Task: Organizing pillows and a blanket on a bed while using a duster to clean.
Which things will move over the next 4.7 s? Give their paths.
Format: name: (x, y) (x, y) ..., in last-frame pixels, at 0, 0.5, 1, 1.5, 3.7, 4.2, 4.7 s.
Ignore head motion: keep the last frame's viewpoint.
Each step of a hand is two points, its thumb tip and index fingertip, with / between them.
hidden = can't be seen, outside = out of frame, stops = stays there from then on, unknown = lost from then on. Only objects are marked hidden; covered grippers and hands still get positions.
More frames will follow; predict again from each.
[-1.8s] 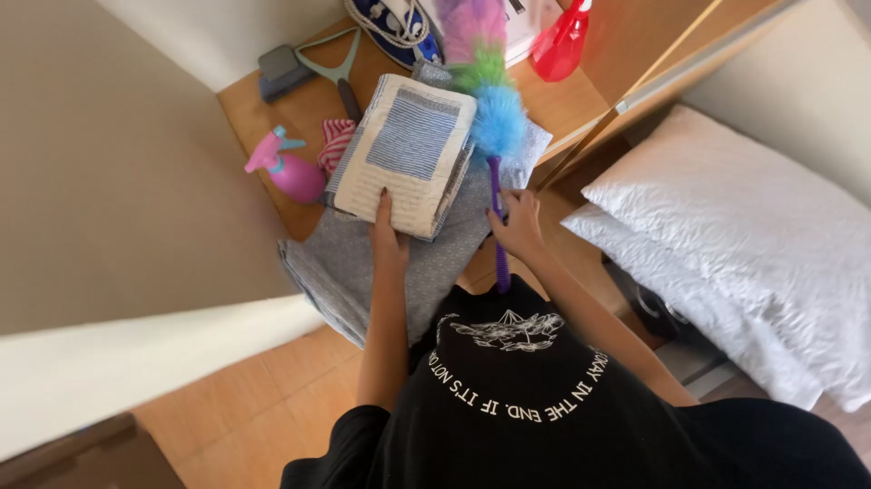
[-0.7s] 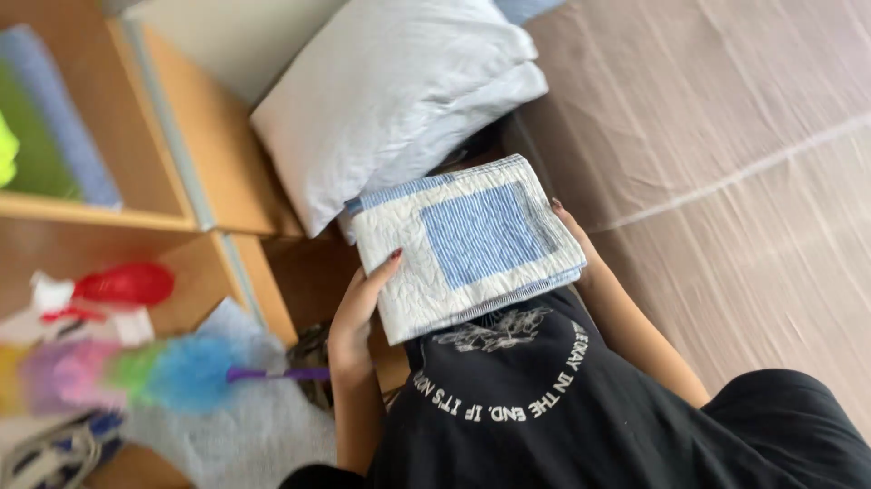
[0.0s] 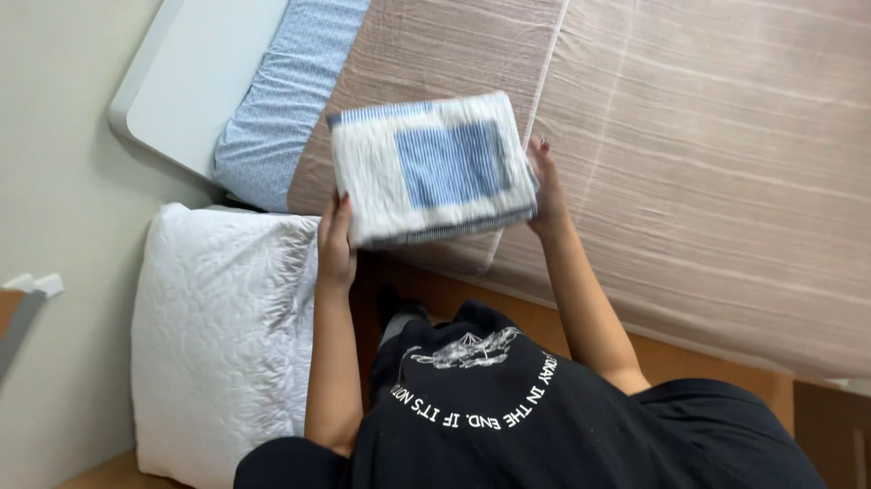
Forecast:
folded blue and white quilted cloth: (433, 170) (393, 48) stops
white quilted pillow: (218, 340) (218, 340) (199, 218) (183, 249) (217, 121) outside (618, 73)
white quilted pillow: (305, 340) (305, 340) hidden hidden (316, 252) (481, 120) (515, 138)
left hand: (345, 201)/(348, 181) (251, 238)/(245, 231) (260, 354)/(276, 380) (271, 385)/(322, 388) unknown
right hand: (546, 150)/(526, 143) (406, 193)/(407, 192) (286, 138)/(315, 126) (242, 166)/(269, 139) (526, 176)/(528, 192) (623, 205)/(624, 208) (640, 265)/(639, 261)

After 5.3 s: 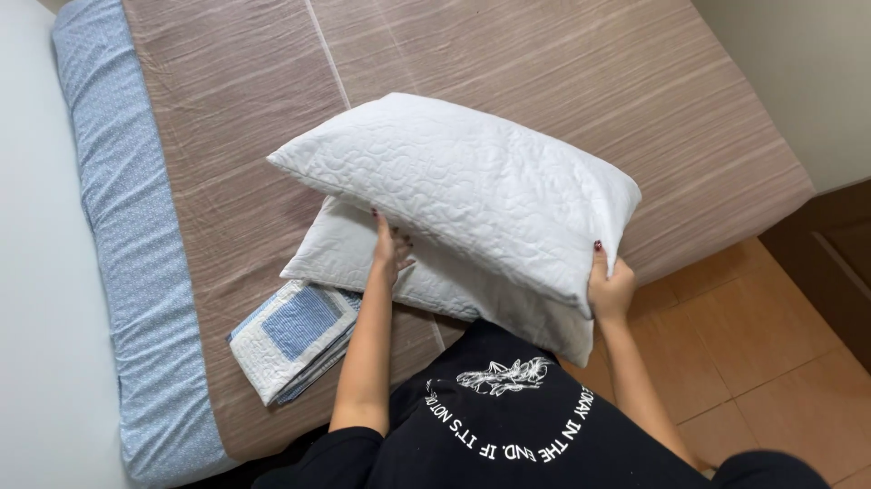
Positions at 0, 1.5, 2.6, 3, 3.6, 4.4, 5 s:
white quilted pillow: (470, 190) (454, 192) (419, 201) (419, 201) (419, 201) (419, 201) (448, 191)
rainbow duster with purple handle: hidden hidden outside outside outside (685, 342) (430, 210)
left hand: (384, 214)/(401, 229) (401, 251)/(410, 261) outside outside outside (456, 372)/(458, 365) (408, 217)/(362, 188)
right hand: (598, 248)/(588, 265) (553, 306)/(572, 299) outside outside outside (618, 345)/(629, 335) (473, 264)/(477, 258)

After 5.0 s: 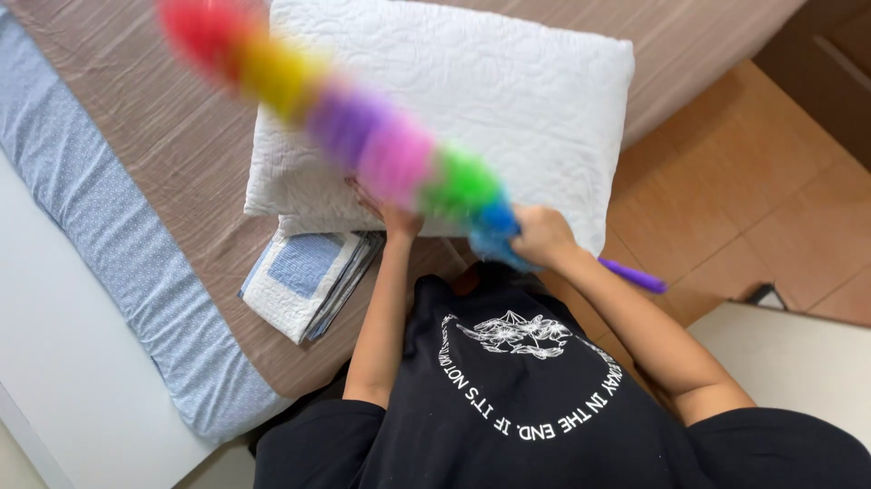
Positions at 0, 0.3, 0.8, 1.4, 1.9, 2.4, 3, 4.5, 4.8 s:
white quilted pillow: (442, 122) (423, 135) (419, 133) (429, 138) (430, 133) (431, 140) (432, 143) (434, 117) (434, 121)
rainbow duster with purple handle: (456, 183) (605, 103) (531, 101) (473, 1) outside outside outside (373, 135) (389, 87)
left hand: (420, 183)/(358, 164) (441, 185)/(351, 173) (439, 194)/(368, 176) (442, 188)/(347, 180) (444, 192)/(350, 184) (443, 191)/(349, 186) (440, 192)/(349, 186) (434, 184)/(339, 182) (431, 191)/(361, 214)
right hand: (510, 224)/(513, 215) (623, 152)/(625, 148) (570, 112)/(590, 106) (533, 21)/(539, 17) outside outside (480, 3)/outside (472, 141)/(474, 135) (476, 109)/(485, 112)

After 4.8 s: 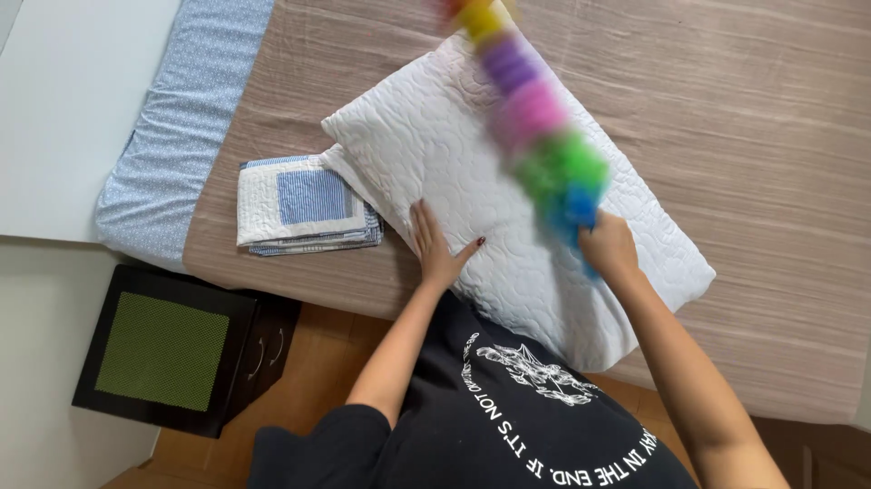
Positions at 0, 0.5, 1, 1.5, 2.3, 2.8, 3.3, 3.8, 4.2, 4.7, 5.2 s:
white quilted pillow: (514, 190) (511, 189) (507, 184) (504, 185) (537, 179) (561, 185) (578, 186) (576, 181) (575, 186) stops
rainbow duster with purple handle: (561, 166) (590, 178) (612, 188) (573, 237) (531, 331) (543, 307) (617, 324) (608, 375) (668, 386) (731, 337) (782, 330)
left hand: (481, 241)/(420, 204) (463, 265)/(457, 265) (470, 280)/(472, 285) (460, 298)/(466, 300) (440, 248)/(456, 248) (519, 258)/(509, 268) (527, 264)/(497, 279) (527, 258)/(498, 277) (527, 260)/(499, 277) (528, 259)/(497, 276) (531, 263)/(519, 266)
right hand: (573, 229)/(574, 236) (601, 248)/(601, 251) (596, 272)/(588, 271) (566, 296)/(562, 300) (562, 372)/(557, 364) (560, 357)/(563, 347) (603, 374)/(605, 371) (598, 409)/(594, 412) (626, 403)/(613, 407) (684, 349)/(665, 359) (748, 356)/(739, 373)

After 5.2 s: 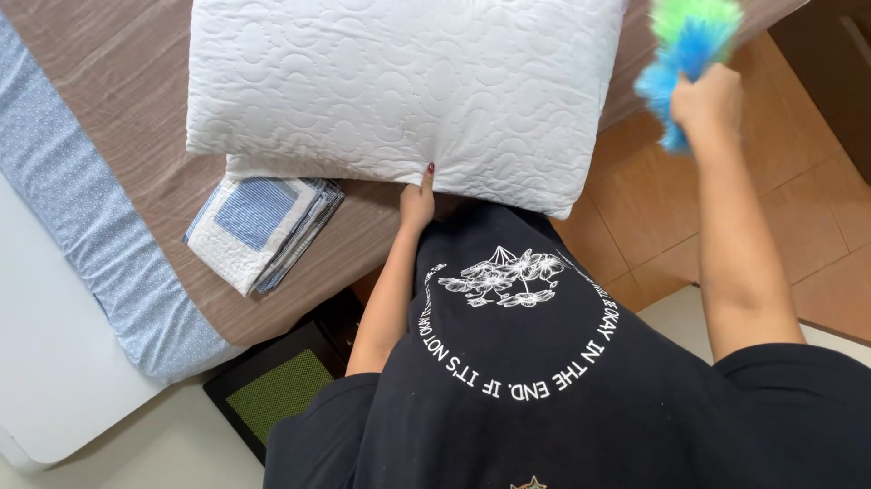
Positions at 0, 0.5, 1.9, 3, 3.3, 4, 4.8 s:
white quilted pillow: (401, 71) (396, 71) (398, 67) (400, 47) (400, 46) (379, 50) (386, 55)
rainbow duster with purple handle: (694, 16) (636, 30) (612, 171) (588, 203) (678, 160) (576, 149) (618, 114)
left hand: (431, 169)/(432, 176) (433, 166)/(433, 198) (421, 160)/(428, 191) (497, 154)/(494, 144) (497, 146)/(499, 145) (472, 164)/(482, 168) (467, 178)/(476, 191)
right hand: (679, 74)/(685, 96) (632, 61)/(639, 67) (611, 212)/(612, 215) (593, 244)/(605, 245) (643, 200)/(628, 215) (590, 202)/(586, 202) (599, 164)/(598, 168)

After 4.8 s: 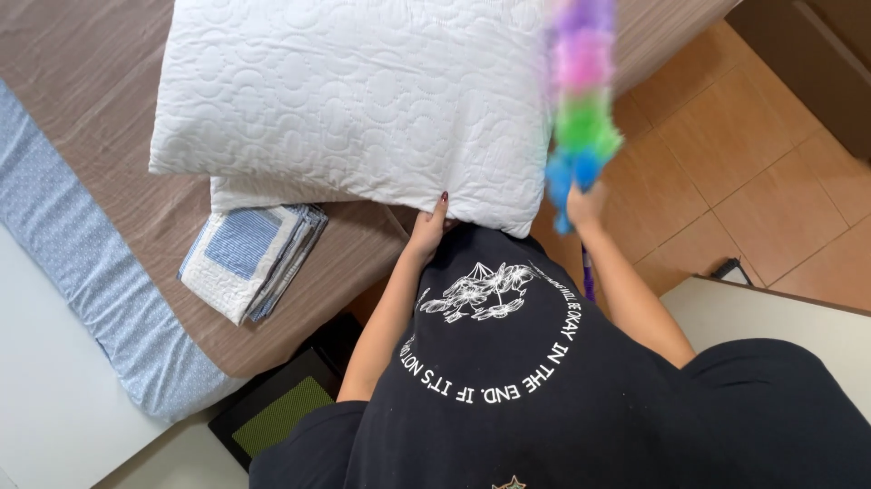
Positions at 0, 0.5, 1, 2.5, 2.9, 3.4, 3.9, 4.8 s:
white quilted pillow: (357, 88) (351, 91) (368, 102) (373, 127) (369, 126) (377, 105) (372, 95) (375, 94)
rainbow duster with purple handle: (585, 122) (565, 100) (472, 84) (334, 268) (340, 245) (383, 203) (395, 194) (552, 144)
left hand: (446, 196)/(457, 208) (443, 197)/(454, 206) (442, 201)/(457, 213) (378, 239)/(389, 231) (389, 232)/(404, 225) (417, 233)/(423, 221) (427, 231)/(431, 215) (442, 158)/(365, 94)
right hand: (574, 172)/(573, 175) (556, 161)/(557, 171) (497, 158)/(494, 154) (389, 257)/(382, 252) (394, 246)/(395, 240) (424, 237)/(424, 230) (445, 234)/(440, 224) (568, 172)/(570, 180)

